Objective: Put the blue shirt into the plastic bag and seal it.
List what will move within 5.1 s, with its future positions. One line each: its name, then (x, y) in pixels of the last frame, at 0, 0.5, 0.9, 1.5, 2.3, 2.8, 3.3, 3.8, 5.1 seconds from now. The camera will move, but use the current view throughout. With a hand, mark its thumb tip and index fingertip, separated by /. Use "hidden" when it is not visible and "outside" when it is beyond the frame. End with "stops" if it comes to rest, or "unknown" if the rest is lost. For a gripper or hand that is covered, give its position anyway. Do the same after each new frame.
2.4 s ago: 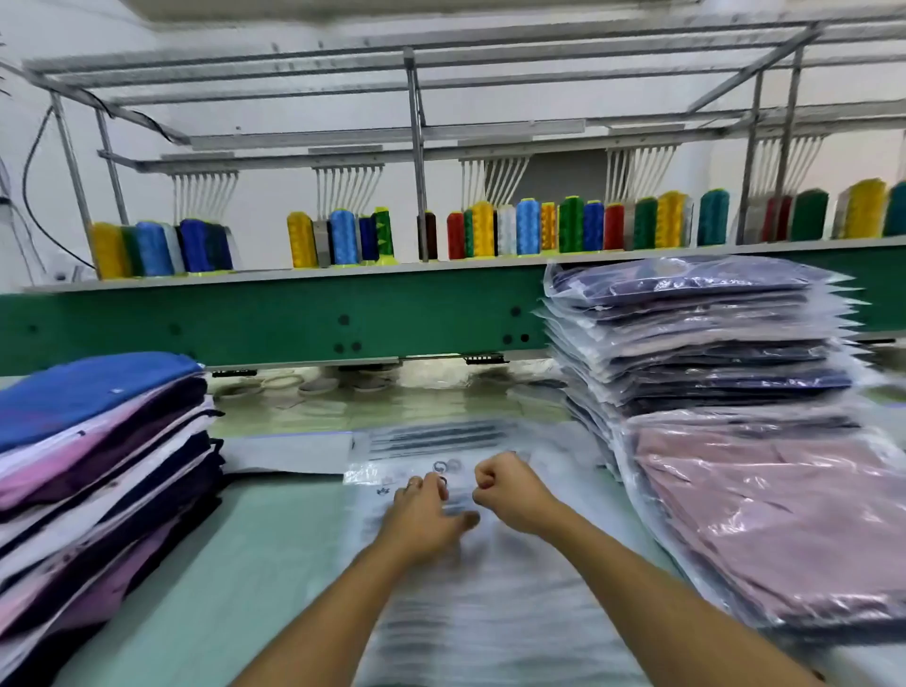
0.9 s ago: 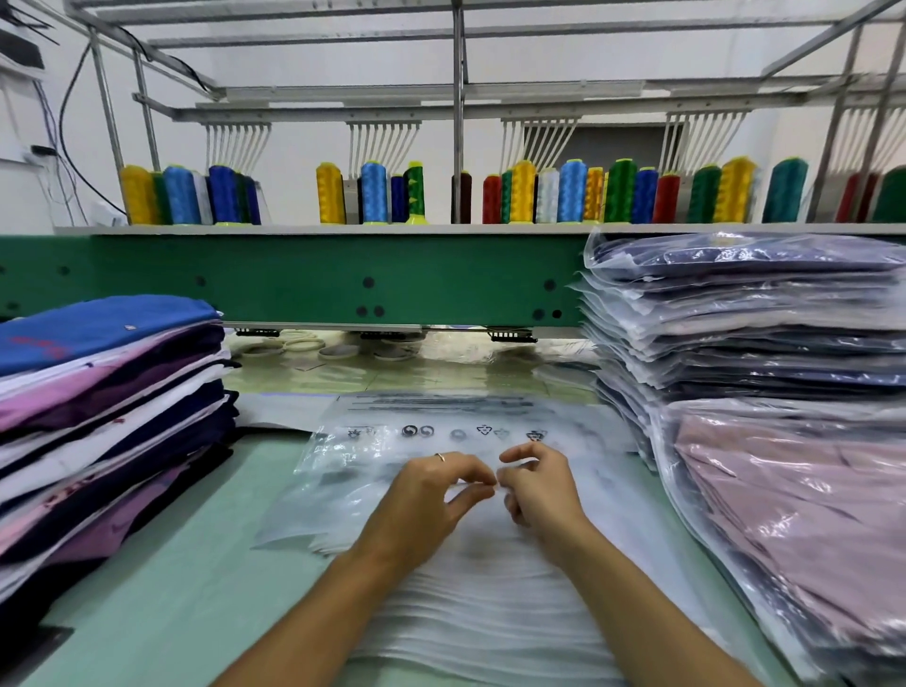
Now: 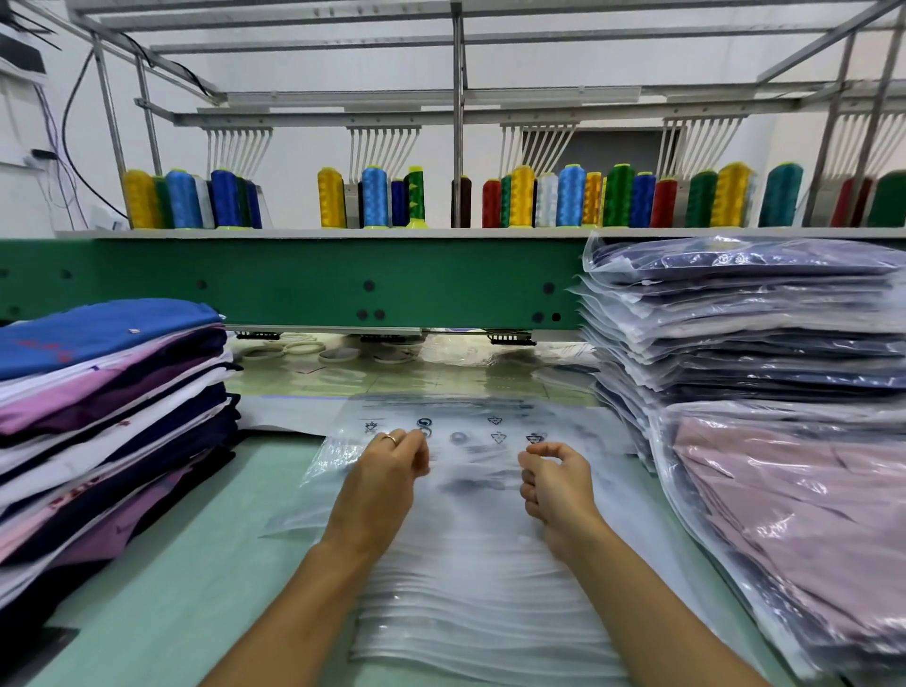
blue shirt: (102, 331) (102, 331) (102, 331) (102, 331) (102, 331) (102, 331) (102, 331) (102, 331) outside
clear plastic zip bag: (432, 467) (455, 455) (459, 455) (443, 457) (448, 450) (448, 461) (439, 465) (414, 446) (414, 446)
left hand: (401, 470)/(415, 469) (314, 475)/(338, 459) (396, 474)/(396, 472) (391, 459)/(396, 459) (356, 465)/(386, 403) (394, 489)/(396, 467) (439, 504)/(419, 487) (200, 349)/(207, 334) outside
right hand: (525, 465)/(530, 456) (556, 462)/(564, 454) (558, 465)/(559, 454) (486, 461)/(500, 453) (547, 478)/(522, 405) (509, 490)/(495, 476) (479, 471)/(487, 478) (316, 383)/(311, 374) (133, 344)/(145, 319)

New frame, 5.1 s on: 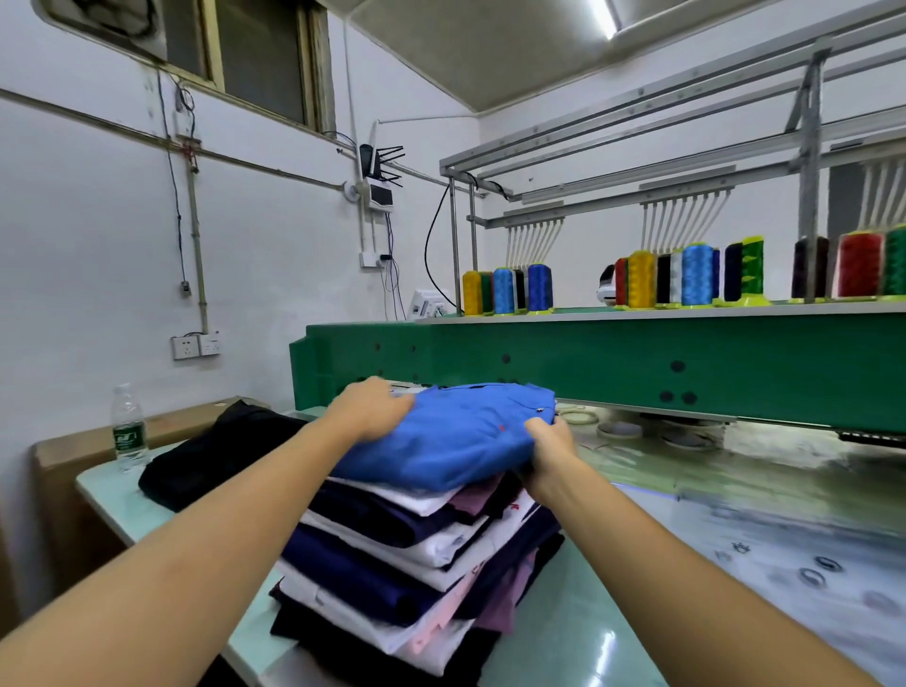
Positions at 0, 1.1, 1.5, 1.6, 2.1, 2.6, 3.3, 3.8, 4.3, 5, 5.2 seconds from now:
blue shirt: (446, 432) (504, 457) (651, 471) (742, 495) outside outside outside outside outside outside outside
clear plastic zip bag: (757, 567) (757, 567) (757, 567) (757, 567) (844, 638) (814, 608) (771, 564) (804, 582) (797, 565) (842, 579) (839, 586)
left hand: (412, 400)/(394, 417) (502, 409)/(496, 397) (646, 414)/(633, 386) (709, 439)/(694, 409) outside/(832, 675) (814, 633)/(747, 629) (801, 535)/(826, 574) (890, 567)/(845, 602) outside/(868, 610) (896, 678)/(882, 616) (855, 673)/(870, 626)
right hand: (518, 435)/(519, 410) (517, 427)/(521, 414) (653, 427)/(650, 405) (732, 451)/(728, 422) outside outside outside outside outside outside outside

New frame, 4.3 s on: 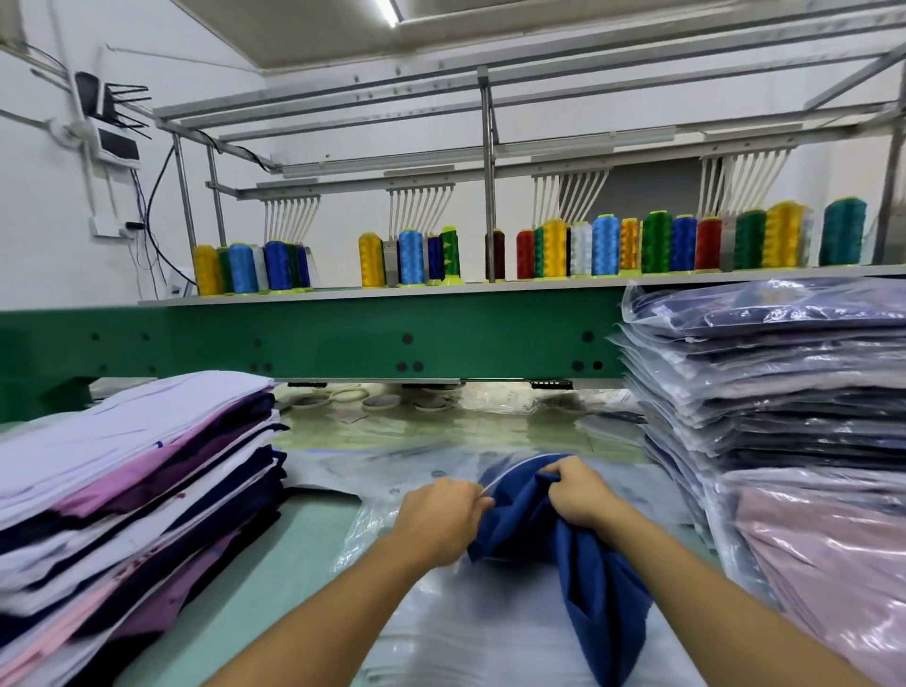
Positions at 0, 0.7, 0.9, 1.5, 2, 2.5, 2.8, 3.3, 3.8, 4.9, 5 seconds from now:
blue shirt: (559, 541) (558, 576) (548, 567) (496, 532) (451, 515) (443, 522) (440, 522) (446, 526) (445, 525) (448, 543) (447, 548)
clear plastic zip bag: (460, 489) (489, 493) (483, 497) (452, 495) (413, 474) (428, 495) (429, 495) (436, 508) (431, 503) (443, 549) (442, 555)
left hand: (487, 494)/(472, 511) (481, 554)/(487, 512) (455, 559)/(477, 521) (479, 447)/(488, 451) (437, 466)/(454, 456) (433, 553)/(427, 521) (427, 585)/(418, 542) (437, 604)/(410, 579) (405, 566)/(388, 556) (334, 653)/(342, 628) (318, 655)/(338, 641)
right hand: (570, 492)/(547, 493) (558, 576)/(561, 560) (557, 557)/(561, 556) (469, 487)/(465, 483) (450, 477)/(451, 480) (499, 534)/(498, 535) (496, 525)/(489, 519) (543, 569)/(547, 543) (525, 587)/(514, 492) (586, 620)/(560, 618) (571, 631)/(557, 637)

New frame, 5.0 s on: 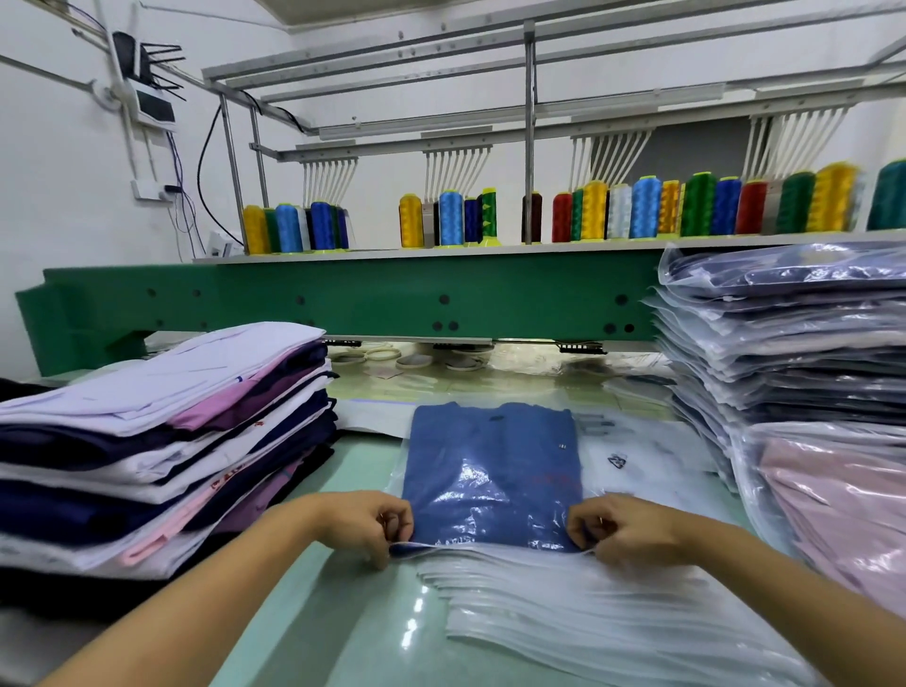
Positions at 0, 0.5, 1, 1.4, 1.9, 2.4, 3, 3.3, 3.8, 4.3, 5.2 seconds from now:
blue shirt: (493, 476) (495, 476) (500, 473) (501, 473) (495, 453) (492, 483) (509, 484) (513, 483) (493, 480) (485, 475) (500, 461)
clear plastic zip bag: (493, 476) (495, 476) (500, 473) (501, 473) (495, 453) (492, 483) (509, 484) (513, 483) (493, 479) (485, 475) (497, 461)
left hand: (383, 555)/(399, 546) (441, 440)/(444, 435) (486, 427)/(477, 410) (465, 425)/(427, 413) (470, 478)/(454, 450) (422, 494)/(393, 494) (431, 489)/(419, 480) (438, 479)/(425, 476) (400, 472)/(380, 478) (379, 472)/(356, 482) (475, 472)/(452, 461)
right hand: (603, 547)/(589, 552) (549, 429)/(548, 435) (489, 424)/(498, 407) (525, 420)/(549, 406) (474, 478)/(473, 444) (537, 501)/(552, 476) (445, 515)/(450, 503) (435, 488)/(436, 488) (475, 497)/(483, 503) (554, 511)/(560, 514) (548, 519)/(559, 518)

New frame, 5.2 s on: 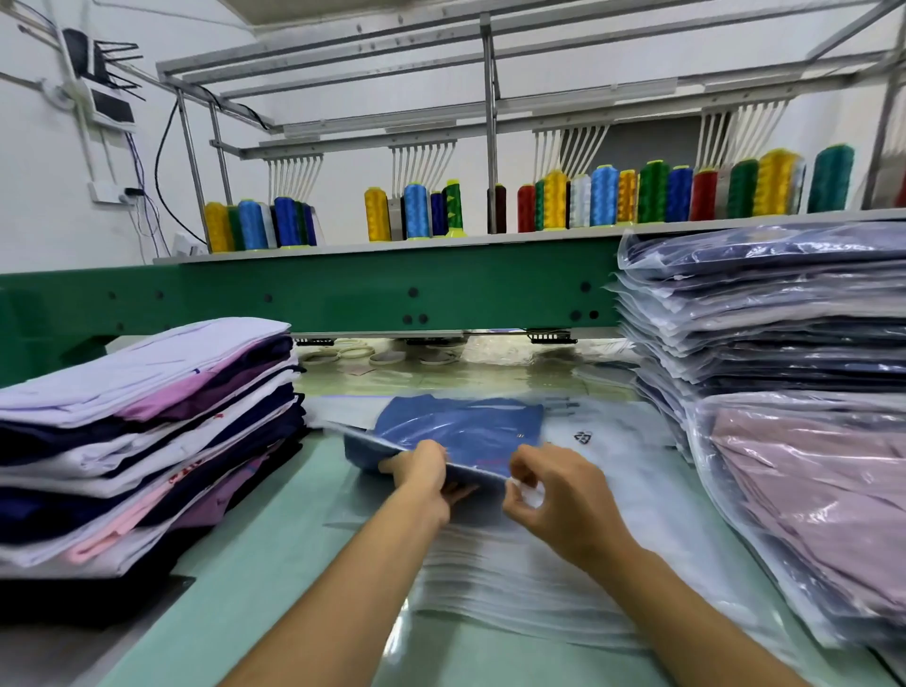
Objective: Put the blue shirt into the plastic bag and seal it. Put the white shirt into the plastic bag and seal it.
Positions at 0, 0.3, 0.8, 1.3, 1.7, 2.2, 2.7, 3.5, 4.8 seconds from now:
blue shirt: (456, 433) (474, 430) (500, 341) (557, 307) (779, 389) outside outside (757, 469) (757, 469)
clear plastic zip bag: (453, 433) (471, 430) (497, 342) (554, 308) (766, 391) outside outside (753, 470) (753, 470)
clear plastic zip bag: hidden hidden (494, 460) (494, 460) (494, 460) (494, 460) (494, 460) (494, 460) (440, 452)
left hand: (440, 454)/(419, 446) (426, 428)/(433, 399) (446, 305)/(451, 291) (497, 263)/(485, 249) (634, 363)/(634, 357) (756, 474)/(707, 422) (862, 494)/(806, 447) (623, 391)/(604, 384) (431, 454)/(415, 461)
right hand: (509, 491)/(519, 490) (528, 425)/(525, 433) unknown

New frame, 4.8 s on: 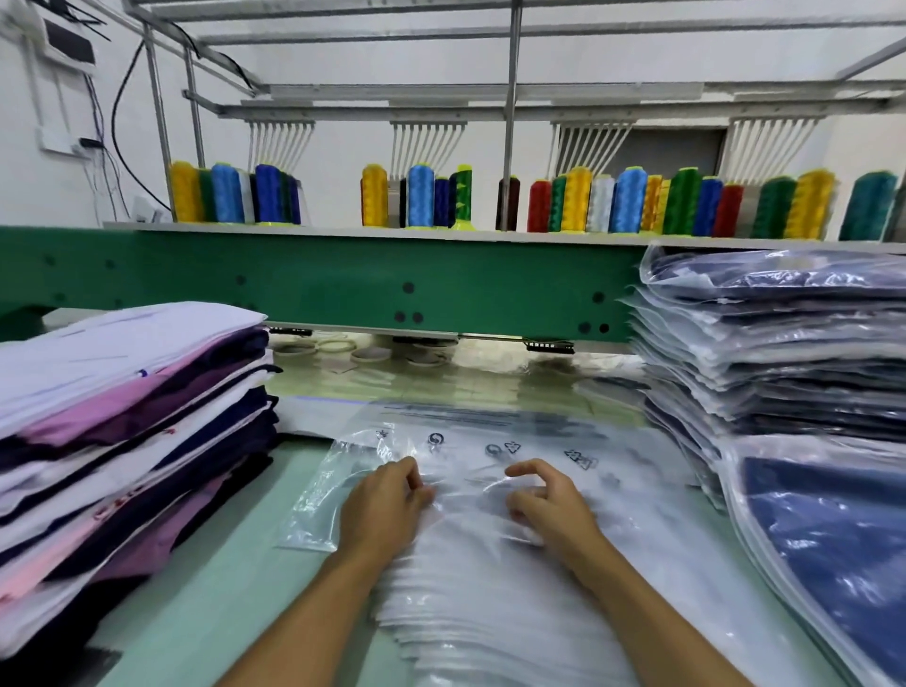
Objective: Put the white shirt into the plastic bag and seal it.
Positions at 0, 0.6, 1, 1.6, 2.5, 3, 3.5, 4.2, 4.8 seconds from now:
clear plastic zip bag: (439, 482) (437, 485) (435, 483) (483, 468) (478, 477) (456, 478) (472, 476) (448, 471) (420, 461)
white shirt: (113, 354) (113, 354) (113, 354) (113, 354) (113, 354) (113, 354) (113, 354) (113, 354) (38, 327)
left hand: (428, 484)/(409, 491) (522, 505)/(525, 495) (521, 504)/(518, 496) (384, 470)/(388, 473) (422, 471)/(395, 486) (349, 475)/(395, 440) (378, 483)/(381, 467) (422, 466)/(397, 458) (60, 405)/(41, 388)
right hand: (514, 502)/(505, 481) (514, 484)/(509, 471) (514, 485)/(509, 472) (574, 467)/(578, 464) (532, 465)/(546, 472) (550, 485)/(517, 483) (548, 485)/(551, 475) (468, 438)/(475, 451) (186, 371)/(168, 368)

